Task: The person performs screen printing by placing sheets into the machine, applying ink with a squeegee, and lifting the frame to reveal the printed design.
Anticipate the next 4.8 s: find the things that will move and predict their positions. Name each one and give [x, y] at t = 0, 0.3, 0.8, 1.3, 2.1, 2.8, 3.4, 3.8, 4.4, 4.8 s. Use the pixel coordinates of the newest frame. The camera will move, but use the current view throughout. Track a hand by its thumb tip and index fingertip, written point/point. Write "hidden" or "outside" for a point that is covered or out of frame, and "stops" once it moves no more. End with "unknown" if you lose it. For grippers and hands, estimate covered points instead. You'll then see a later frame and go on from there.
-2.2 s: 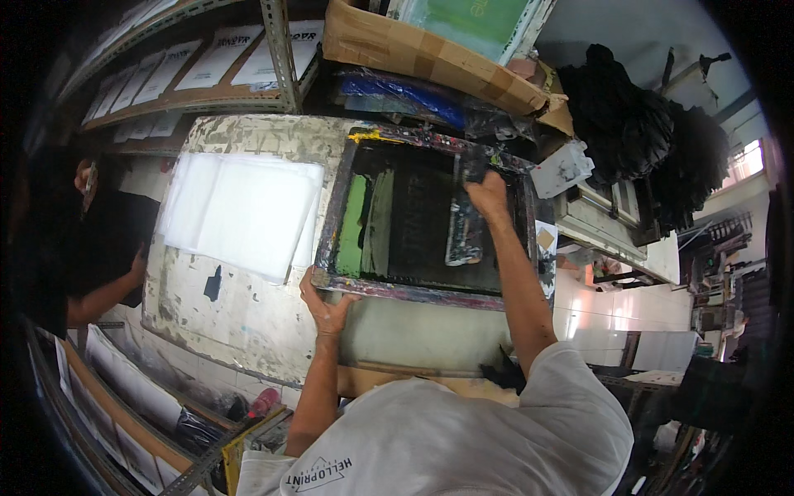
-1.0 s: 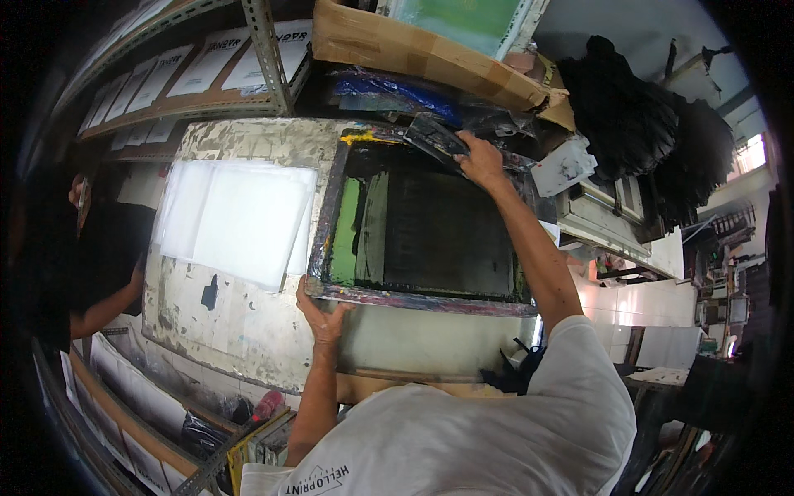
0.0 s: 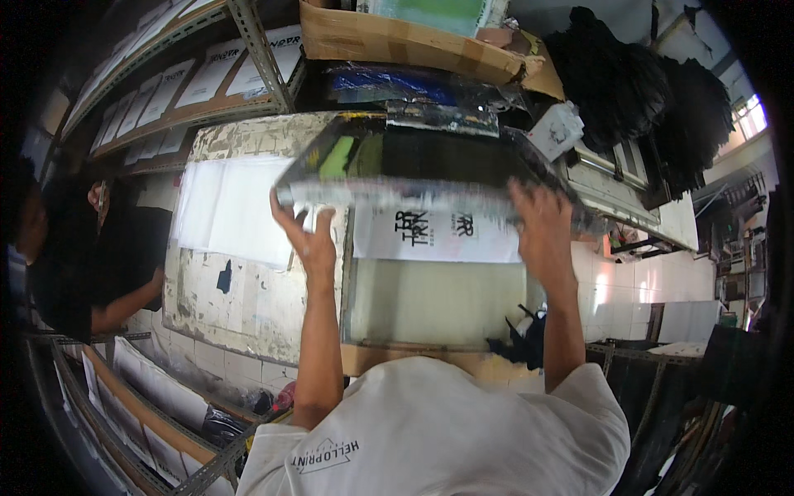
paint-stained screen printing frame: [428, 159] [443, 138] [442, 126] [446, 117] [446, 107] [453, 144] [447, 169] [451, 172] [447, 180] [436, 176]
white test sheet with overlapping black prints: [437, 233] [437, 233] [457, 238] [329, 349] [307, 394] hidden hidden hidden hidden hidden
black rag: [521, 340] [521, 340] [521, 340] [521, 340] [521, 340] [521, 340] [526, 338] [541, 305] hidden hidden
left hand: [333, 210]/[284, 193] [377, 240]/[340, 229] [361, 229]/[357, 225] [276, 361]/[272, 351] [323, 433]/[319, 429] [264, 228]/[256, 204] [309, 180]/[270, 165] [312, 188]/[274, 171] [316, 229]/[276, 205] [313, 234]/[271, 211]
right hand: [515, 230]/[508, 184] [528, 178]/[522, 135] [521, 158]/[514, 119] [528, 135]/[522, 97] [537, 125]/[532, 92] [512, 169]/[518, 130] [528, 350]/[543, 327] [548, 296]/[560, 282] [508, 229]/[501, 216] [494, 226]/[492, 220]

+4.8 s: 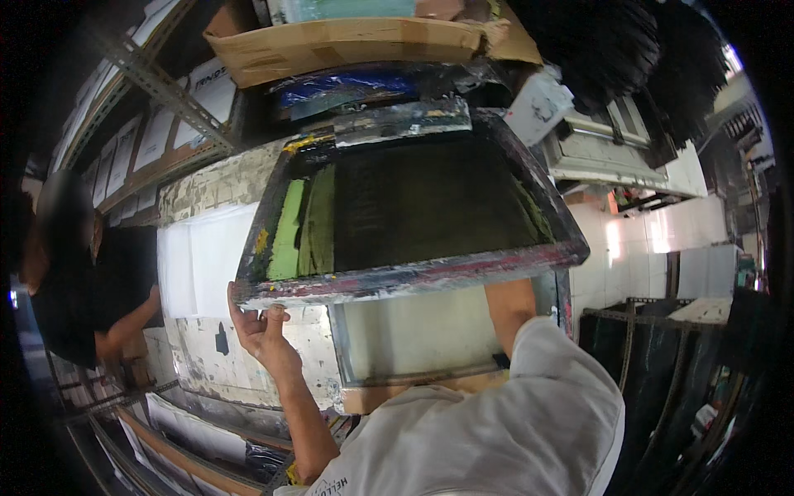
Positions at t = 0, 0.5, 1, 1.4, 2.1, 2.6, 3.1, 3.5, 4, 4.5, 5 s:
paint-stained screen printing frame: [403, 205] [405, 208] [399, 206] [403, 205] [408, 191] [397, 185] [396, 150] [394, 152] [396, 152] [383, 164] [390, 161]
black rag: hidden hidden hidden hidden [541, 348] [518, 366] stops
translucent white plastic sheet: [213, 263] [213, 263] [213, 263] [213, 263] [213, 263] [213, 263] [213, 263] [235, 265] [259, 265] [395, 229] [423, 233]
left hand: [281, 305]/[234, 287] [285, 301]/[236, 282] [281, 301]/[235, 283] [285, 298]/[239, 278] [272, 274]/[230, 257] [273, 261]/[227, 246] [272, 282]/[262, 276] [264, 285]/[252, 279] [310, 270]/[300, 255] [436, 234]/[429, 201] [462, 247]/[462, 214]
right hand: [488, 228]/[485, 220] [419, 235]/[422, 225] [405, 219]/[410, 210] [455, 176]/[458, 170] [557, 334]/[571, 327] [547, 272]/[590, 233] [536, 210]/[565, 147] [535, 211]/[567, 150] [535, 209]/[569, 151] [530, 214]/[558, 151] [527, 215]/[560, 148]

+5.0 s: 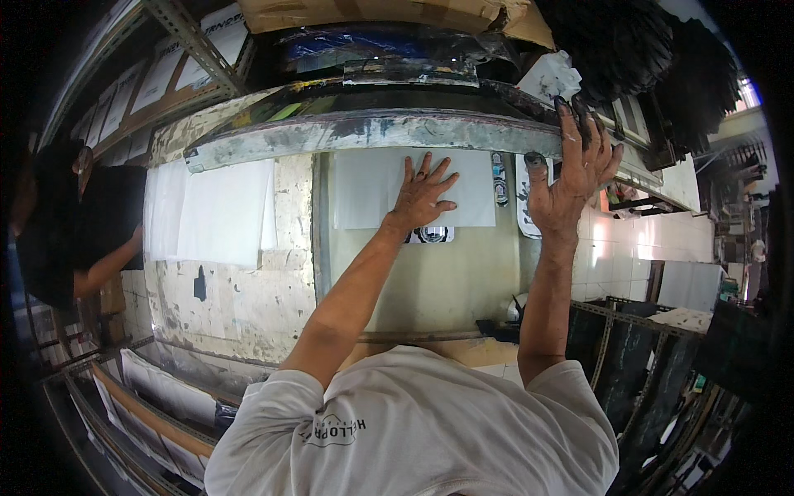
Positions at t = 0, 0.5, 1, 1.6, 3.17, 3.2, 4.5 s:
paint-stained screen printing frame: [391, 114] [391, 114] [391, 120] [393, 174] [394, 172] stops
ink-stained squeegee: [409, 72] [409, 72] [409, 72] [409, 72] [407, 113] [408, 113] [409, 221]
left hand: [453, 208]/[456, 176] [453, 214]/[455, 183] [426, 204]/[419, 174] [336, 266]/[271, 251] [338, 270]/[281, 253] [339, 270]/[281, 254] [338, 265]/[278, 246]
right hand: [528, 159]/[563, 107] [529, 161]/[558, 110] [530, 169]/[558, 120] [436, 138]/[440, 94] [415, 115]/[402, 102] [415, 116]/[402, 103] [428, 228]/[406, 197]

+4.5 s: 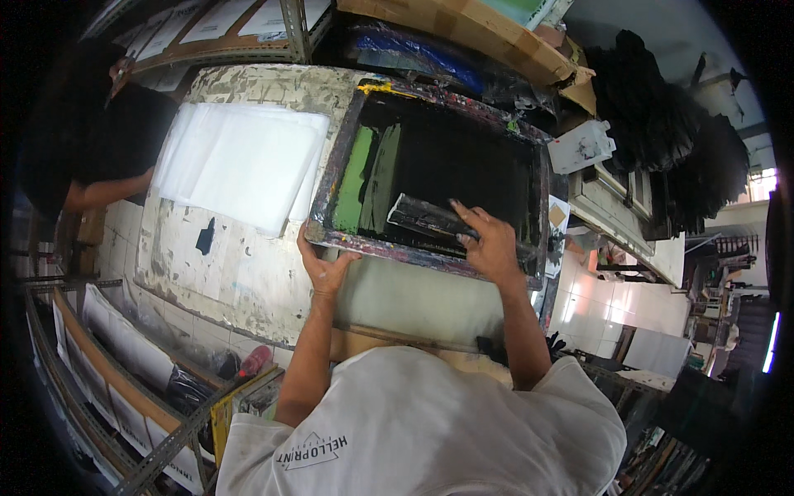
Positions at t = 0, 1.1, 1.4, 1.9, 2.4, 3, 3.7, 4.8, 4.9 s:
paint-stained screen printing frame: [437, 180] [434, 184] [434, 184] [450, 163] [479, 107] [480, 87] [459, 89] [475, 90] [473, 93]
ink-stained squeegee: [459, 229] [464, 114] [479, 112] [492, 191] [549, 94] [545, 69] [523, 62] [546, 72] [547, 74]
translucent white plastic sheet: [453, 206] [453, 206] [453, 206] [453, 206] [453, 206] [402, 162] [229, 133] [264, 121] [264, 121]
translucent white plastic sheet: [248, 167] [248, 167] [248, 167] [248, 167] [248, 167] [248, 167] [248, 167] [402, 180] [419, 175]
left hand: [364, 255]/[306, 220] [360, 261]/[306, 227] [354, 258]/[307, 228] [344, 193]/[278, 169] [386, 216]/[371, 209] [311, 179]/[311, 186] [215, 190]/[199, 191] [417, 216]/[422, 192] [433, 214]/[440, 191]
right hand: [462, 241]/[453, 208] [464, 119]/[458, 95] [480, 121]/[480, 96] [485, 202]/[481, 157] [518, 87]/[523, 55] [527, 70]/[531, 42] [535, 77]/[535, 48] [526, 73]/[532, 45] [524, 72]/[529, 43]

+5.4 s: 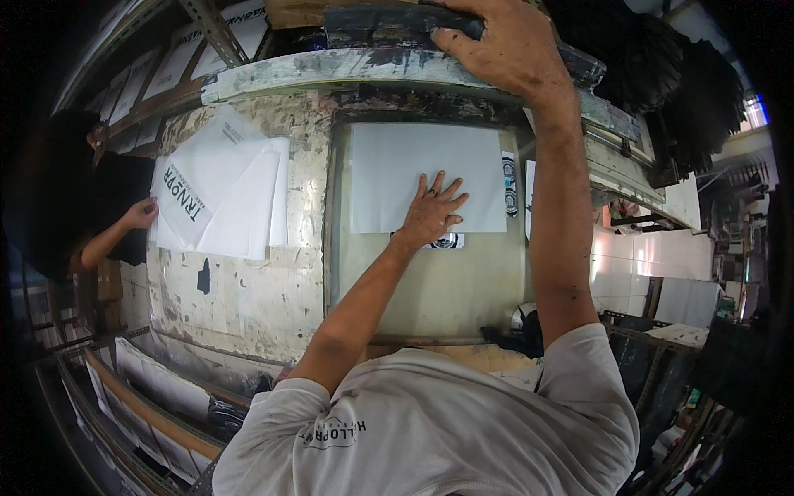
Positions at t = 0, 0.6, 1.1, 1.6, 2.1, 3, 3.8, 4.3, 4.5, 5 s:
paint-stained screen printing frame: [416, 77] [417, 76] [408, 174] [411, 176] [411, 176] [414, 131] [427, 72] [394, 62] [401, 60] [393, 65]
ink-stained squeegee: [462, 35] [462, 38] [436, 205] [435, 201] [439, 101] [471, 124] [485, 37] [471, 26] stops
translucent white plastic sheet: [428, 177] [424, 179] hidden hidden hidden [425, 206] [432, 177] [268, 172] [211, 205] [192, 229]
left hand: [461, 220]/[467, 196] [460, 226]/[466, 198] [320, 251]/[284, 222] [336, 270]/[294, 244] [335, 272]/[293, 247] [291, 186]/[261, 175] [352, 201]/[350, 198] [211, 241]/[210, 239] [187, 279]/[185, 277] [198, 267]/[189, 272]
right hand: [448, 32]/[449, 1] [440, 38]/[440, 4] [434, 206]/[425, 174] [427, 208]/[418, 172] [427, 103]/[416, 79] [447, 144]/[448, 87] [445, 37]/[464, 7] [456, 35]/[472, 1] [464, 35]/[476, 3] [467, 34]/[478, 4]

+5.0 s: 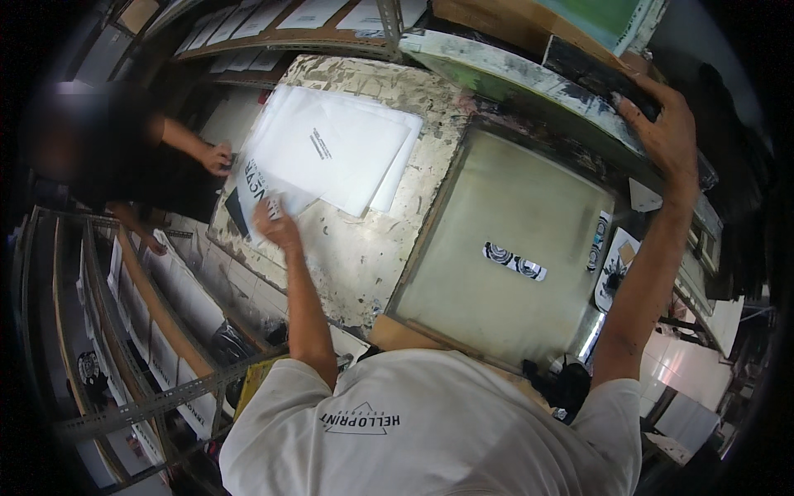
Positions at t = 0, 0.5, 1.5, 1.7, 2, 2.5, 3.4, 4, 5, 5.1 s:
paint-stained screen printing frame: [552, 99] [553, 102] [570, 112] [580, 115] [581, 117] [576, 120] [515, 201] [515, 201] [569, 130] [568, 126]
ink-stained squeegee: [627, 99] [626, 100] [631, 103] [635, 108] [635, 107] [632, 112] [534, 225] [554, 145] [625, 126] [625, 120]
translucent white plastic sheet: [341, 155] [351, 148] [517, 192] [543, 199] [545, 207] stops
left hand: [286, 198]/[275, 199] [353, 194]/[347, 190] [519, 229]/[530, 206] [540, 242]/[554, 222] [541, 256]/[556, 237] [549, 250]/[561, 224] [419, 254]/[394, 217] [419, 255]/[392, 221] [461, 222]/[447, 215] [463, 225]/[451, 220]
right hand: [620, 102]/[633, 79] [619, 104]/[634, 79] [610, 96]/[627, 75] [611, 98]/[628, 78] [610, 97]/[626, 79] [608, 105]/[624, 81] [526, 232]/[528, 195] [547, 145]/[542, 123] [595, 126]/[612, 92] [595, 121]/[614, 89]

